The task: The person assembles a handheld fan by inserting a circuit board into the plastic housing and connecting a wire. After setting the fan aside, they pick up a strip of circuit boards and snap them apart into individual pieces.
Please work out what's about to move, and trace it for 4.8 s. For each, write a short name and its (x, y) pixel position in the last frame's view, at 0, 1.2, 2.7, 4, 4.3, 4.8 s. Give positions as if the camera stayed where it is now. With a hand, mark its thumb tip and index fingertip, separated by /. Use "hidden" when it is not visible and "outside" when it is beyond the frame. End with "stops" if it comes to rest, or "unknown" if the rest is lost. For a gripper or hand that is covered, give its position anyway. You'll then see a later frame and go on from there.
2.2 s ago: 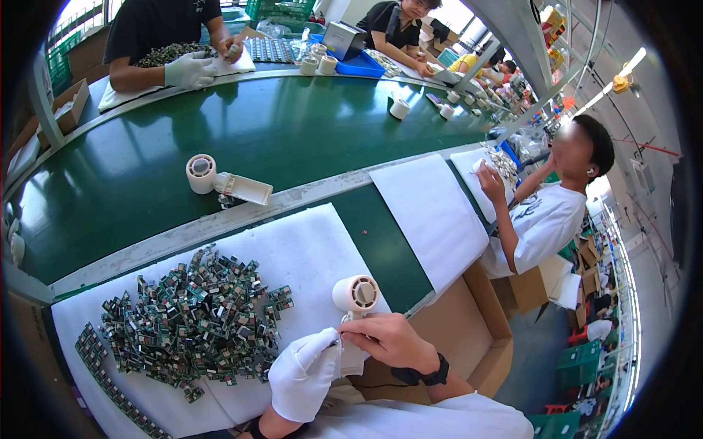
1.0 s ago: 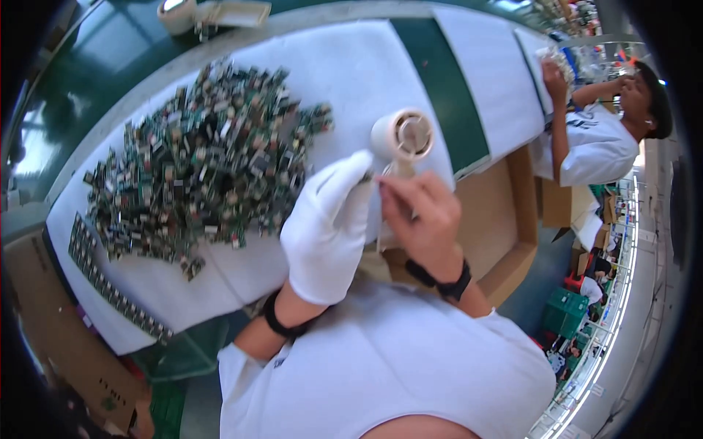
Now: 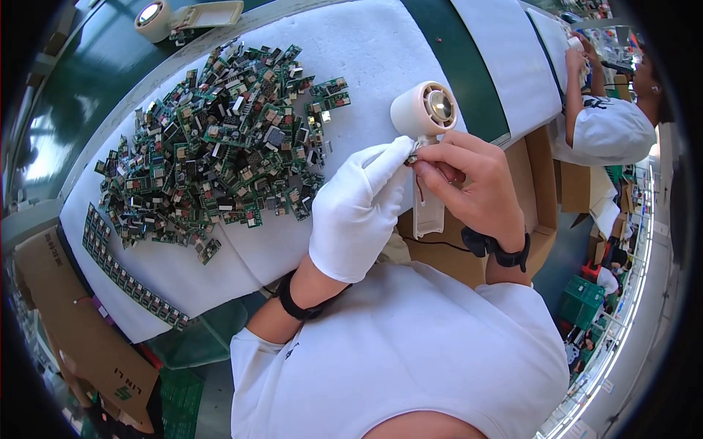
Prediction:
small green circuit board: (412, 156) (417, 177) (412, 172) (418, 180) (417, 176) hidden
left hand: (396, 173)/(407, 140) (405, 193)/(414, 160) (402, 188)/(408, 158) (405, 195)/(418, 162) (402, 201)/(413, 160) (410, 195)/(423, 158)
right hand: (424, 166)/(420, 156) (428, 189)/(432, 174) (429, 204)/(433, 195) (430, 184)/(442, 173) (422, 191)/(446, 187) (432, 175)/(449, 151)

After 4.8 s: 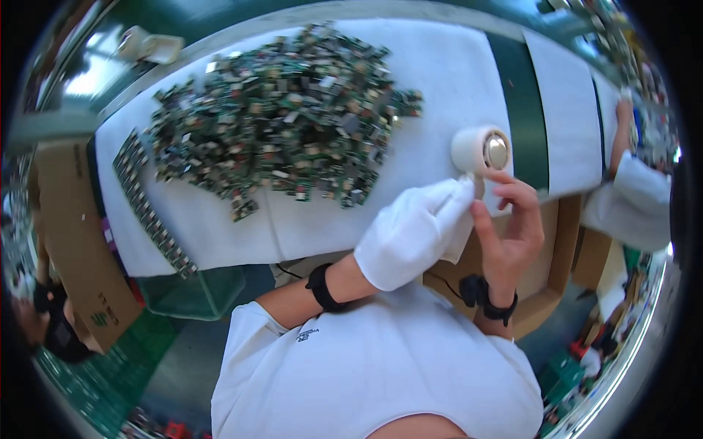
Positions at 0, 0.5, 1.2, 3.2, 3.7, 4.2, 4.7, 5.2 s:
white handheld fan housing: (477, 165) (491, 51) outside stops
strip of green circuit boards: (145, 209) (145, 209) (106, 163) (303, 108) (307, 94) (383, 128) (501, 141) (496, 91)
left hand: (449, 217)/(471, 186) (185, 213)/(146, 204) (136, 200)/(81, 192) outside outside outside/(398, 21) (554, 9)/outside (508, 34)/(441, 44)
right hand: (473, 205)/(495, 187) (502, 35)/(498, 13) outside (441, 4)/(416, 6) (383, 51)/(396, 87) (500, 16)/(432, 4) (482, 100)/(439, 92) (473, 91)/(476, 63)

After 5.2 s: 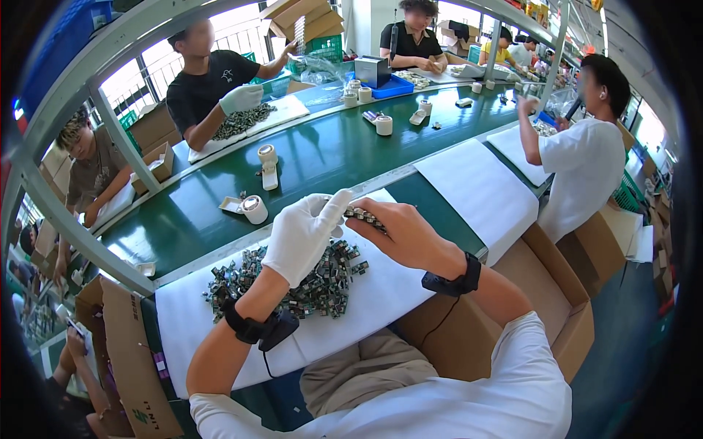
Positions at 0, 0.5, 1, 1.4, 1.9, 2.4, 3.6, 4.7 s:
strip of green circuit boards: (368, 218) (360, 231) (361, 247) (369, 246) (402, 226) (375, 273) (377, 275) (383, 282)
left hand: (346, 195)/(339, 214) (344, 200)/(343, 234) (346, 212)/(346, 250) (367, 250)/(359, 245) (367, 254)/(368, 258) (339, 215)/(331, 196) (332, 215)/(344, 205) (357, 217)/(360, 203)
right hand: (354, 225)/(354, 213) (357, 242)/(371, 248) (363, 257)/(374, 259) (370, 259)/(378, 254) (444, 201)/(419, 200) (383, 221)/(356, 257) (365, 229)/(365, 249) (375, 225)/(367, 246)

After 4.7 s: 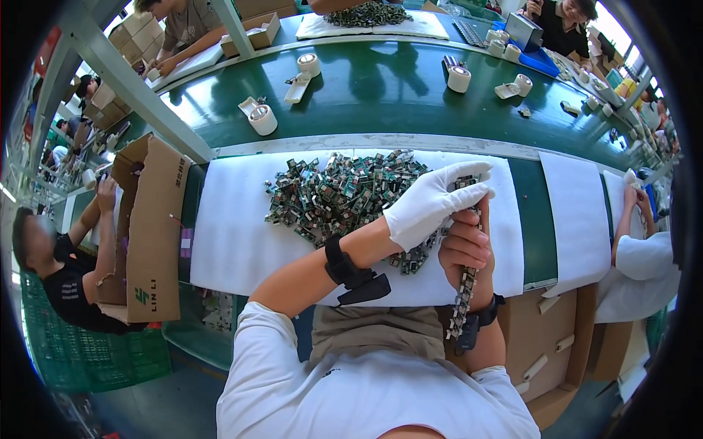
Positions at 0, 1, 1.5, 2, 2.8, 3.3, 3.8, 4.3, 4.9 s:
strip of green circuit boards: (467, 263) (460, 251) (463, 249) (467, 248) (470, 246) (475, 247) (460, 253) (461, 255) (462, 234)
left hand: (483, 185)/(486, 167) (478, 194)/(475, 169) (467, 190)/(468, 163) (467, 191)/(466, 159) (467, 194)/(467, 162) (470, 197)/(466, 164) (467, 203)/(468, 169) (476, 217)/(471, 170) (468, 207)/(463, 161)
right hand: (486, 197)/(473, 218) (464, 211)/(455, 231) (469, 202)/(462, 225) (467, 205)/(460, 231) (469, 214)/(464, 236) (474, 210)/(475, 227) (462, 214)/(455, 234) (467, 211)/(448, 233) (462, 212)/(459, 231)

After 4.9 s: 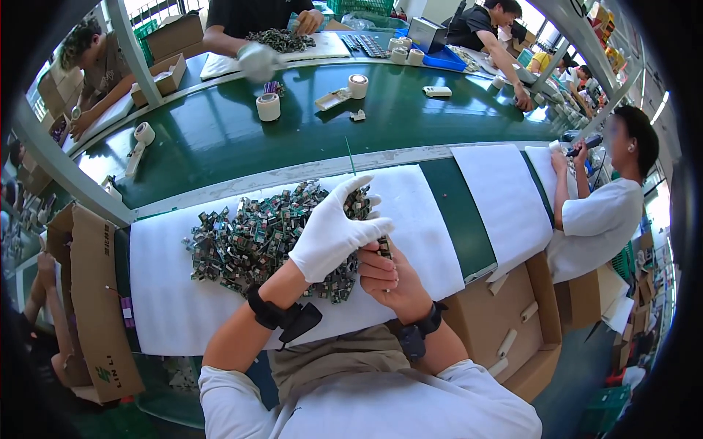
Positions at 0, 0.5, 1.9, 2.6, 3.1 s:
strip of green circuit boards: (383, 250) (385, 243) (384, 245) (401, 245) (406, 245)
handful of separated circuit boards: (357, 204) (351, 201) (354, 205) (367, 234) (367, 234)
left hand: (382, 224)/(369, 178) (378, 224)/(370, 177) (373, 226)/(371, 181) (361, 199)/(343, 159) (365, 228)/(360, 187)
right hand: (379, 228)/(379, 248) (380, 230)/(390, 250) (387, 222)/(381, 252) (404, 214)/(392, 250) (408, 216)/(396, 249)

